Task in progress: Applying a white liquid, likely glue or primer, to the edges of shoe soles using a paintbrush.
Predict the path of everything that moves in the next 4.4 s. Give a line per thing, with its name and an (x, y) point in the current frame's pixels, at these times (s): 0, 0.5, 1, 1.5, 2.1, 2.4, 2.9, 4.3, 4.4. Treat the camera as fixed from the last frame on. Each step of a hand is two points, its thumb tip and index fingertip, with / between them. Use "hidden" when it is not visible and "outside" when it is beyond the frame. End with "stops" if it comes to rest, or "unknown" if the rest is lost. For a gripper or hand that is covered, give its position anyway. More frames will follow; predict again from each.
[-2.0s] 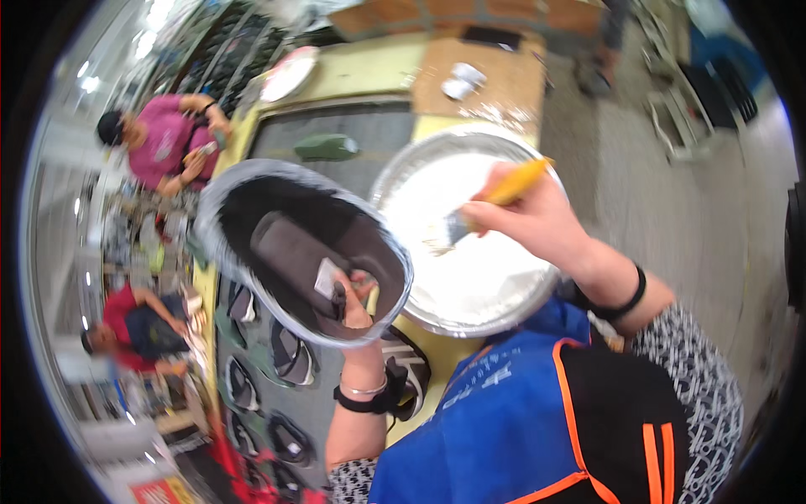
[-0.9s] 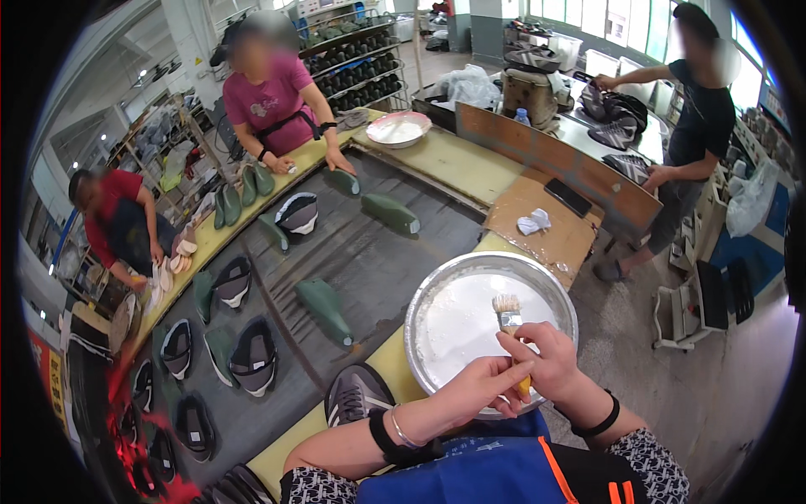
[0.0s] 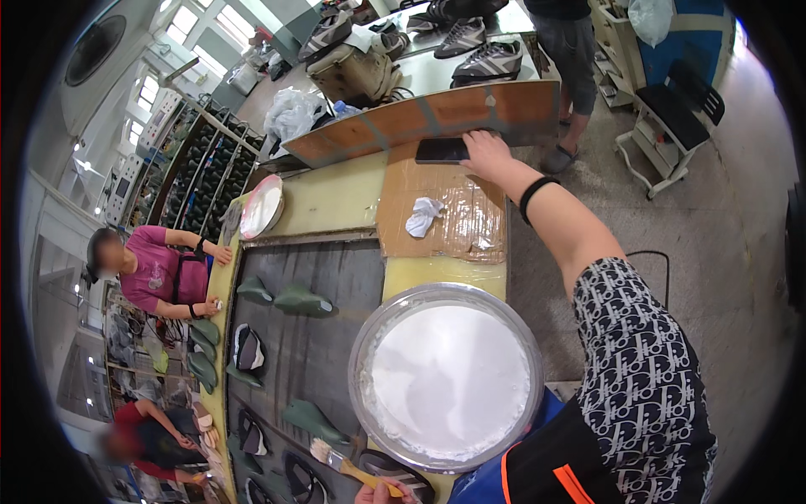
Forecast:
yellow-handled paintbrush: (356, 471) (349, 468) (354, 468) (352, 466) (355, 468) (357, 467) (364, 469) (501, 441) (506, 430)
black smartphone: (446, 150) (452, 155) (464, 160) (465, 162) (465, 163) (464, 163) (471, 165) stops
left hand: (386, 482)/(398, 490) (376, 480)/(389, 481) (377, 482)/(391, 484) (381, 480)/(394, 482) (382, 481)/(395, 480) (384, 480)/(397, 480) (394, 482)/(408, 486) (403, 499)/(418, 494) (385, 503)/(386, 493)
right hand: (466, 164)/(472, 141) (460, 173)/(468, 139) (458, 177)/(475, 149) (459, 180)/(478, 147) (460, 180)/(479, 149) (462, 183)/(480, 151) (561, 201)/(559, 224) (491, 437)/(469, 444) (492, 426)/(478, 420)

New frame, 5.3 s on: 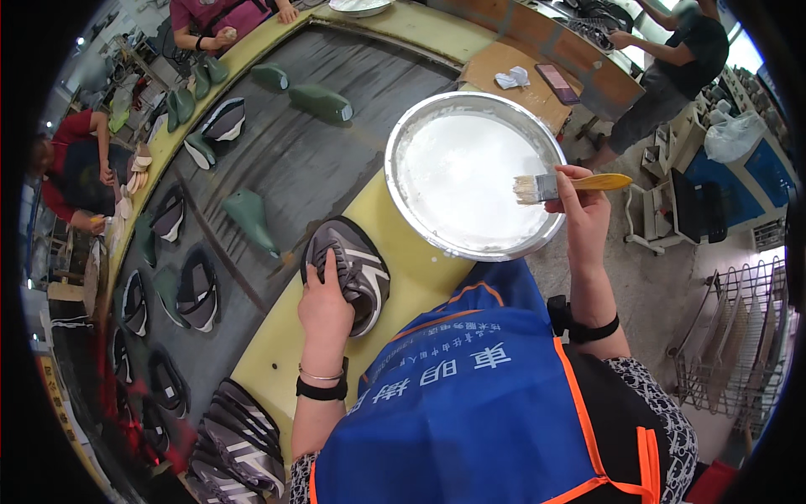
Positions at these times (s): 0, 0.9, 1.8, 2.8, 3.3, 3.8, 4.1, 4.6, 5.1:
yellow-handled paintbrush: (570, 185) (514, 185) (553, 162) (551, 131) (525, 169) (512, 151) (507, 161) (531, 159) (544, 142)
gray and black shoe upper: (348, 275) (332, 230) (456, 189) (454, 175) (429, 151) (420, 195) (421, 183) (409, 191) (334, 146)
left hand: (337, 302)/(327, 252) (311, 240)/(328, 233) (430, 194)/(430, 173) (442, 217)/(440, 204) (425, 196)/(424, 195) (399, 188)/(395, 176) (419, 165)/(405, 145) (375, 130)/(371, 117) (348, 194)/(336, 177)
right hand: (567, 176)/(561, 169) (509, 197)/(514, 189) (545, 168)/(548, 164) (543, 131)/(548, 134) (517, 169)/(517, 175) (505, 155)/(520, 162) (499, 170)/(511, 179) (522, 155)/(524, 175) (535, 142)/(537, 140)

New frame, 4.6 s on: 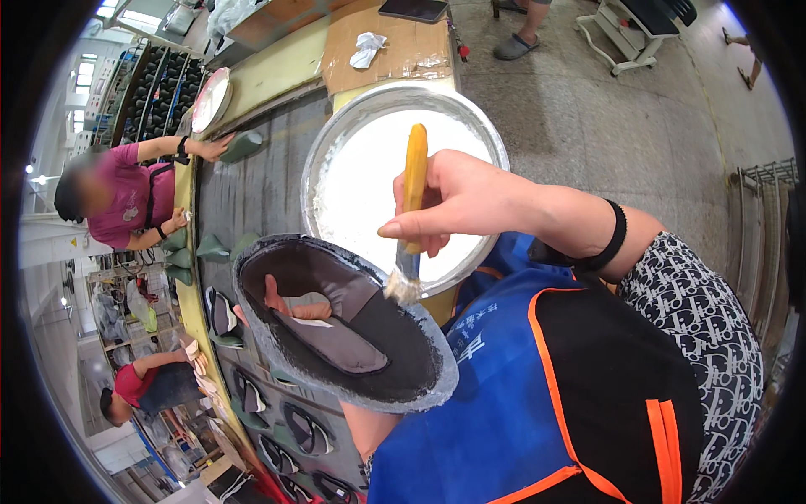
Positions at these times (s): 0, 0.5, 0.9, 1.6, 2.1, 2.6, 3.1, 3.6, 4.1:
yellow-handled paintbrush: (411, 214) (417, 158) (419, 139) (399, 145) (420, 144) (426, 141) (430, 145) (411, 151) (400, 152)
gray and black shoe upper: (344, 323) (265, 329) (280, 352) (274, 364) stops
stack of gray shoe uppers: (381, 481) (381, 481) (381, 481) (381, 474) (350, 368) (350, 351) (349, 333) (393, 368) (393, 368)
gray and black shoe upper: hidden hidden hidden hidden hidden hidden (358, 328) (309, 374) (364, 264)
left hand: (281, 298)/(273, 277) (320, 326)/(304, 315) (306, 348)/(301, 343) (381, 463)/(383, 484) (405, 390)/(350, 356) (382, 364)/(349, 343) (352, 344)/(351, 314) (313, 413)/(261, 390) (355, 293)/(375, 282)
right hand: (393, 231)/(420, 232) (409, 169)/(410, 161) (417, 131)/(418, 128) (392, 133)/(396, 132) (413, 140)/(418, 141) (420, 132)/(425, 134) (421, 146)/(425, 143) (410, 161)/(411, 153) (398, 165)/(402, 149)

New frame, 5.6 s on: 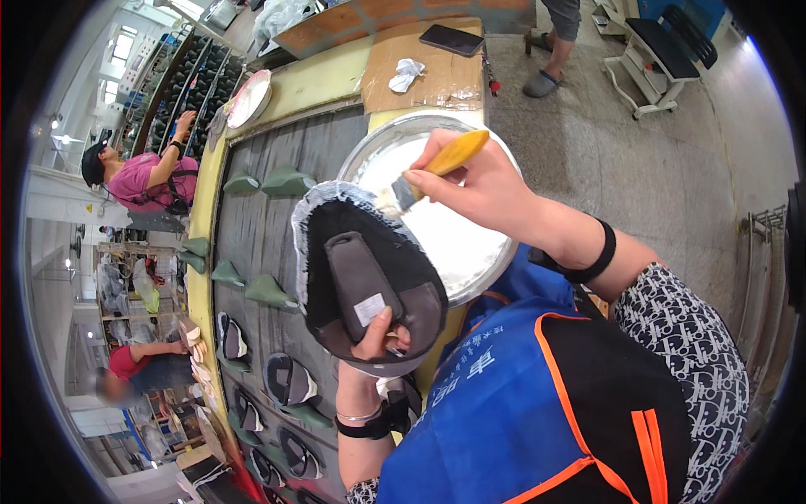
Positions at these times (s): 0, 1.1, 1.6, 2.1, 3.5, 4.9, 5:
yellow-handled paintbrush: (431, 171) (397, 211) (428, 213) (414, 192) (433, 211) (434, 196) (423, 194)
gray and black shoe upper: (369, 277) (332, 296) (338, 316) (295, 290) (222, 281) stops
gray and black shoe upper: hidden hidden hidden hidden (356, 392) (370, 302) (377, 300)
left hand: (385, 310)/(392, 309) (320, 273)/(331, 255) (273, 270)/(279, 248) (329, 283)/(325, 266) (385, 411)/(363, 379) (361, 320)/(363, 302) (365, 321)/(368, 303)
right hand: (423, 173)/(433, 173) (389, 230)/(411, 210) (408, 233)/(440, 231) (404, 208)/(415, 199) (431, 222)/(431, 211) (428, 211)/(434, 198) (417, 210)/(426, 197)

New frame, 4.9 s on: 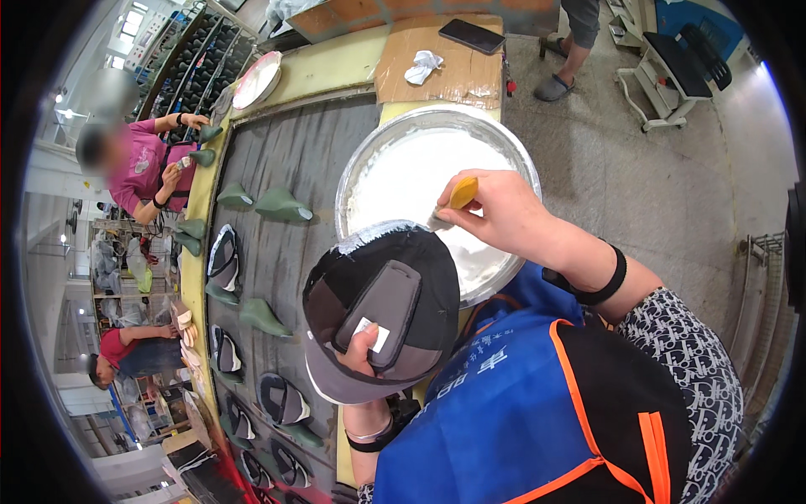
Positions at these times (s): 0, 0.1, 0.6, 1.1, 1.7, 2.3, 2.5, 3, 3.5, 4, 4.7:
yellow-handled paintbrush: (453, 203) (445, 202) (454, 206) (433, 229) (410, 231) (435, 239) (449, 232) (430, 183) (464, 158) (453, 186) (439, 197)
gray and black shoe upper: (382, 311) (390, 309) (338, 288) (350, 274) (294, 314) (352, 327) (349, 325) (275, 297) (273, 320) (271, 342) (271, 342)
gray and black shoe upper: hidden hidden hidden hidden hidden hidden hidden hidden (378, 364) (382, 362) (400, 300)
left hand: (367, 325)/(369, 305) (371, 326)/(374, 306) (358, 312)/(360, 302) (366, 301)/(378, 303) (307, 304)/(326, 289) (276, 276)/(284, 258) (275, 280)/(281, 261) (309, 305)/(316, 287) (283, 345)/(289, 334) (385, 398)/(362, 360) (369, 324)/(389, 305)
right hand: (446, 218)/(454, 205) (437, 218)/(447, 204) (441, 218)/(450, 220) (426, 237)/(440, 228) (397, 259)/(423, 235) (421, 269)/(448, 263) (434, 245)/(454, 248) (415, 193)/(419, 182) (475, 143)/(453, 143) (444, 192)/(444, 185) (434, 214)/(438, 202)

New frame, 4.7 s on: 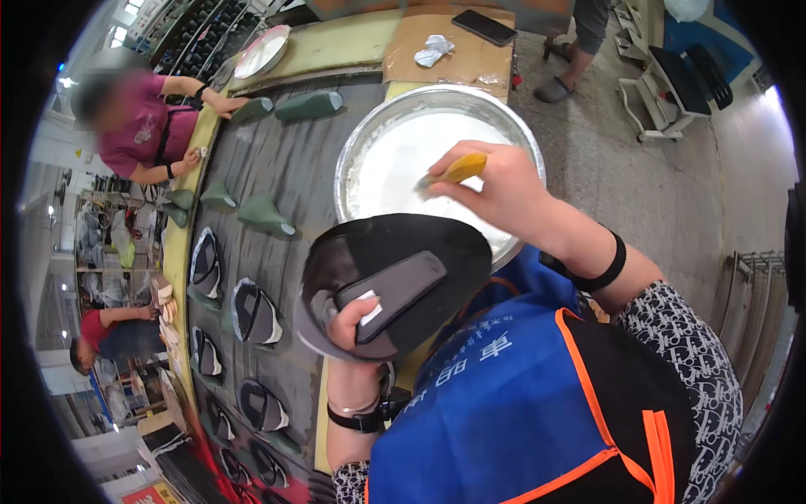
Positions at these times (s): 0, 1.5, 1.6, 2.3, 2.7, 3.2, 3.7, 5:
yellow-handled paintbrush: (451, 174) (443, 170) (444, 179) (414, 189) (429, 198) (450, 190) (521, 110) (480, 153)
stack of gray shoe uppers: (392, 374) (392, 374) (392, 374) (392, 374) (392, 374) (392, 374) (392, 374) (343, 354)
gray and black shoe upper: (390, 286) (357, 247) (353, 246) (335, 254) (325, 297) (327, 305) (270, 259) (210, 213)
left hand: (363, 307)/(384, 287) (379, 285)/(389, 285) (373, 283)/(385, 283) (331, 266)/(351, 252) (301, 243)/(286, 221) (335, 244)/(323, 228) (284, 279)/(277, 261) (370, 360)/(348, 328)
right hand: (444, 192)/(449, 179) (431, 177)/(443, 178) (433, 186)/(444, 187) (395, 213)/(425, 189) (413, 224)/(438, 221) (432, 205)/(448, 210) (521, 96)/(523, 105) (478, 152)/(474, 150)

